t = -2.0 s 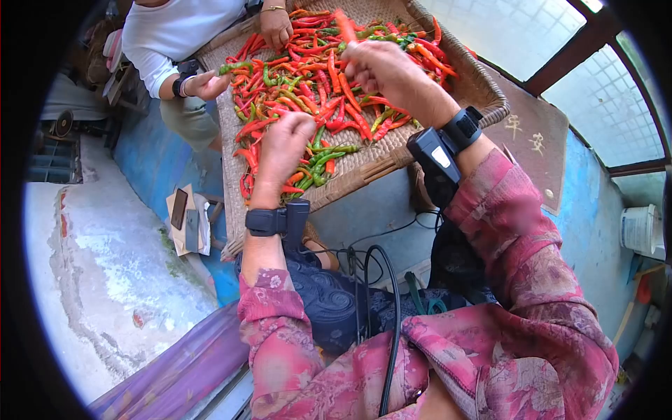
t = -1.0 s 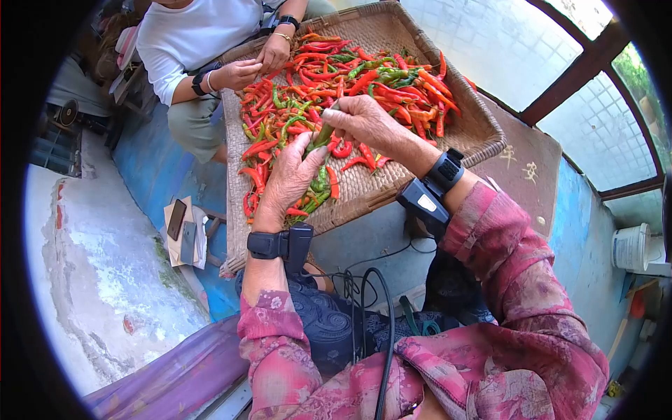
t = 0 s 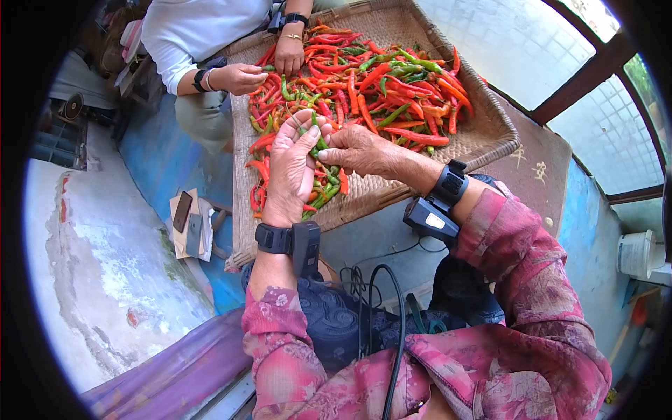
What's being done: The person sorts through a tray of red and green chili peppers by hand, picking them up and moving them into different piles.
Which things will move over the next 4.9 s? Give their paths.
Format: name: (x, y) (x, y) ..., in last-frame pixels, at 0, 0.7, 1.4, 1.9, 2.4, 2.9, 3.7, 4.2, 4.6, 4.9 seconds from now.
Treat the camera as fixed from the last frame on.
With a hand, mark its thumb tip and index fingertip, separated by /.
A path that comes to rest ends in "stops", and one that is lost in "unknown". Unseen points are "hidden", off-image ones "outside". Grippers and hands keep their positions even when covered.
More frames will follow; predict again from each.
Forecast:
green chili pepper: (316, 141) (418, 66) (426, 65) hidden hidden hidden hidden hidden hidden hidden
green chili pepper: hidden (309, 149) (315, 131) (387, 63) hidden hidden hidden hidden hidden hidden
red chili pepper: hidden hidden hidden hidden hidden (325, 116) (397, 54) hidden hidden hidden
red chili pepper: hidden hidden hidden hidden hidden (311, 139) (297, 133) (348, 108) hidden hidden
small red chili pepper: hidden hidden hidden hidden hidden hidden hidden hidden (328, 153) (325, 124)
left hand: (313, 127)/(309, 112) (291, 117)/(302, 114) (295, 111)/(307, 102) (352, 149)/(351, 130) (329, 158)/(327, 155) (333, 144)/(335, 141) (310, 129)/(325, 138) (348, 139)/(358, 147) (293, 123)/(317, 126) (285, 124)/(301, 118)
right hand: (317, 156)/(339, 167) (405, 69)/(391, 68) (320, 151)/(330, 160) (402, 40)/(385, 47) (384, 48)/(376, 64) (319, 137)/(328, 146) (392, 65)/(395, 67) (349, 102)/(359, 104) (355, 134)/(353, 119) (336, 137)/(344, 135)

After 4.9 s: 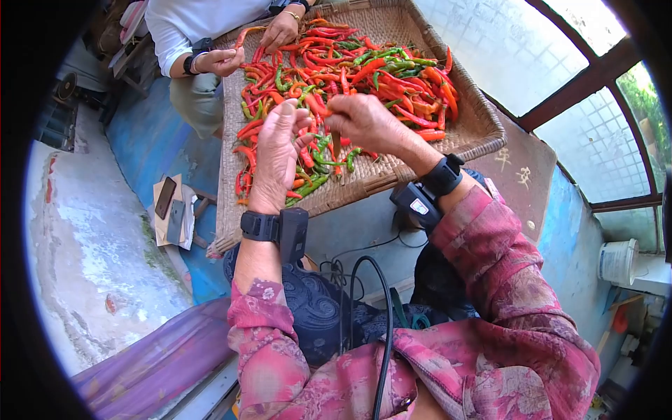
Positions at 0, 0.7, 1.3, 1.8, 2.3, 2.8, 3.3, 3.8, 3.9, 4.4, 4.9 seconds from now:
yellow-green chili pepper: hidden (312, 102) (402, 46) (409, 56) (416, 65) stops
red chili pepper: hidden hidden hidden hidden (292, 113) (306, 126) (439, 55) hidden hidden hidden hidden
curved green chili pepper: hidden hidden hidden hidden hidden hidden hidden hidden (330, 137) (353, 95) (380, 87)
left hand: (280, 106)/(295, 102) (329, 119)/(333, 112) (339, 138)/(339, 133) (348, 165)/(340, 152) (308, 118)/(308, 115) (287, 104)/(296, 113) (317, 122)/(313, 112) (320, 111)/(321, 95) (316, 111)/(317, 93) (318, 112)/(320, 106) (303, 150)/(291, 130)
right hand: (327, 122)/(336, 122) (393, 73)/(397, 61) (423, 66)/(428, 65) (402, 65)/(406, 65) (328, 130)/(334, 119) (325, 128)/(336, 125) (395, 62)/(406, 41) (325, 126)/(324, 129) (320, 126)/(316, 127) (364, 88)/(362, 87) (408, 57)/(412, 43)

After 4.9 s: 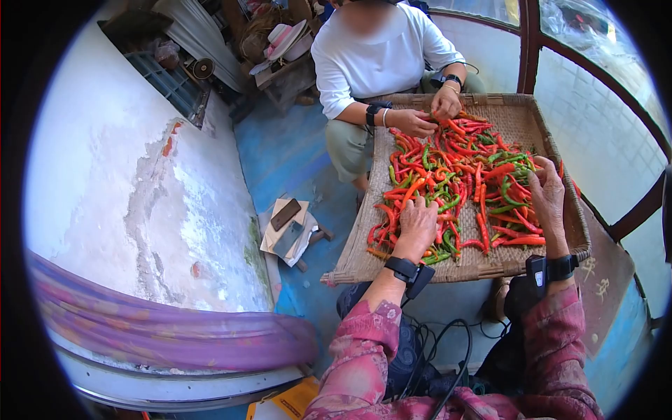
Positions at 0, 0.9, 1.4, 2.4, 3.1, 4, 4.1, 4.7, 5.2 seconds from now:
large red chili pepper: hidden hidden hidden hidden (409, 205) (448, 199) (461, 192) hidden hidden
left hand: (436, 226)/(431, 208) (445, 211)/(443, 207) (418, 181)/(420, 194) (409, 177)/(416, 179) (430, 231)/(421, 220) (443, 221)/(443, 207) (438, 219)/(437, 209) (440, 233)/(431, 224) (432, 233)/(432, 229)
right hand: (532, 172)/(537, 159) (459, 227)/(466, 224) (471, 207)/(472, 207) (482, 200)/(483, 208) (475, 200)/(474, 194) (454, 187)/(453, 191) (467, 180)/(470, 184) (460, 210)/(455, 204) (555, 170)/(561, 173)

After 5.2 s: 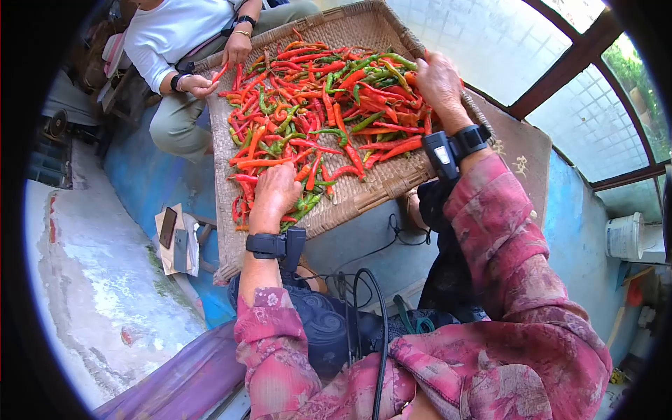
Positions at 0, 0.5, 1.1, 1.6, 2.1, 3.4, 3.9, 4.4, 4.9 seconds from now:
handful of red chili peppers: hidden hidden (291, 165) (297, 148) (289, 106) hidden hidden hidden hidden
bright green chili pepper: hidden hidden hidden hidden hidden (284, 128) (256, 141) (273, 143) (318, 71)
left hand: (291, 182)/(290, 177) (291, 178)/(290, 176) (286, 179)/(281, 172) (292, 172)/(290, 165) (287, 137)/(274, 113) (283, 128)/(287, 131) (267, 126)/(270, 126) (253, 130)/(265, 134) (231, 146)/(241, 148)
right hand: (419, 61)/(428, 62) (408, 81)/(404, 83) (291, 165)/(296, 135) (329, 152)/(328, 137) (303, 131)/(301, 90) (303, 146)/(309, 132) (290, 159)/(290, 138) (283, 149)/(288, 145) (328, 68)/(332, 70)

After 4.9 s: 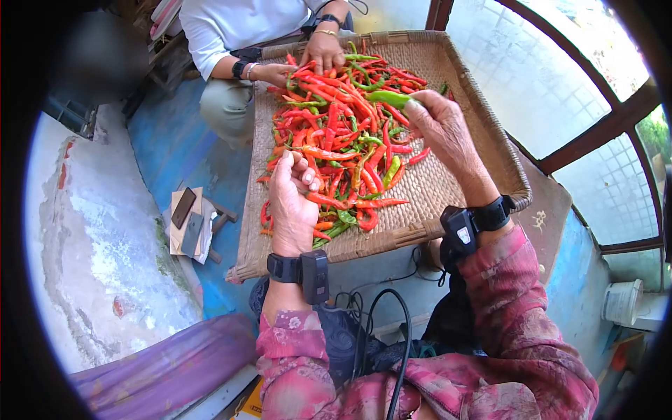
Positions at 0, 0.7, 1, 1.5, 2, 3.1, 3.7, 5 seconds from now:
bright green chili pepper: (388, 99) (442, 144) stops
red chili pepper: (326, 199) (326, 199) (312, 201) (390, 138) (448, 115) hidden hidden hidden
left hand: (284, 151)/(294, 157) (291, 148)/(307, 148) (274, 149)/(295, 149) (313, 158)/(317, 161) (383, 206)/(385, 177) (407, 154)/(397, 133) (358, 181)/(354, 177) (338, 157)/(332, 154)
right hand: (405, 102)/(405, 104) (362, 181)/(365, 175) (328, 208)/(339, 204) (394, 137)/(396, 130) (451, 118)/(452, 109) (444, 93)/(445, 89) (423, 105)/(424, 100) (415, 100)/(405, 114)

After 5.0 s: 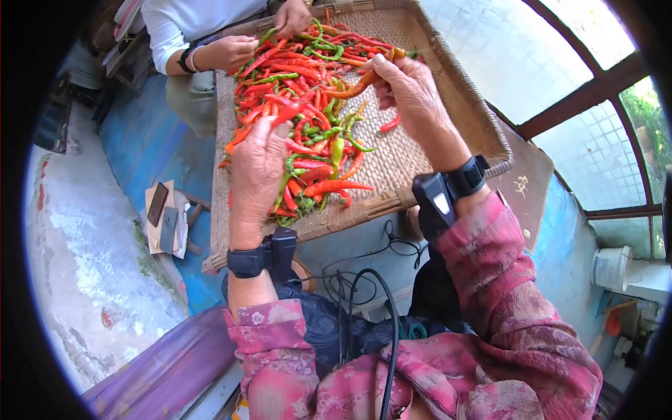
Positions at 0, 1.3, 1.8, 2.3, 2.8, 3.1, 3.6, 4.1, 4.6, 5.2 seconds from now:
orange-brown chili pepper: (357, 85) hidden (417, 121) (417, 121) (417, 121) (417, 121) (417, 121) hidden hidden hidden
red chili pepper: (292, 109) (339, 125) (420, 90) (444, 128) stops
red chili pepper: hidden (349, 149) (331, 134) (351, 116) (412, 119) (442, 122) stops
dark green chili pepper: hidden hidden hidden hidden hidden (311, 156) (299, 122) hidden hidden hidden
thin red chili pepper: hidden hidden hidden hidden hidden hidden hidden (327, 134) (381, 97) hidden
left hand: (293, 125)/(289, 124) (344, 133)/(345, 130) (341, 138)/(347, 150) (356, 140)/(357, 151) (310, 155)/(300, 144) (297, 164)/(296, 152) (301, 132)/(297, 129) (293, 126)/(298, 116) (298, 131)/(302, 125) (299, 128)/(298, 123)
right hand: (376, 58)/(366, 75) (347, 119)/(344, 126) (417, 89)/(429, 85) (388, 75)/(391, 81) (416, 82)/(421, 73) (365, 129)/(368, 125) (317, 115)/(325, 117) (367, 103)/(365, 87) (407, 95)/(403, 95) (361, 116)/(358, 109)

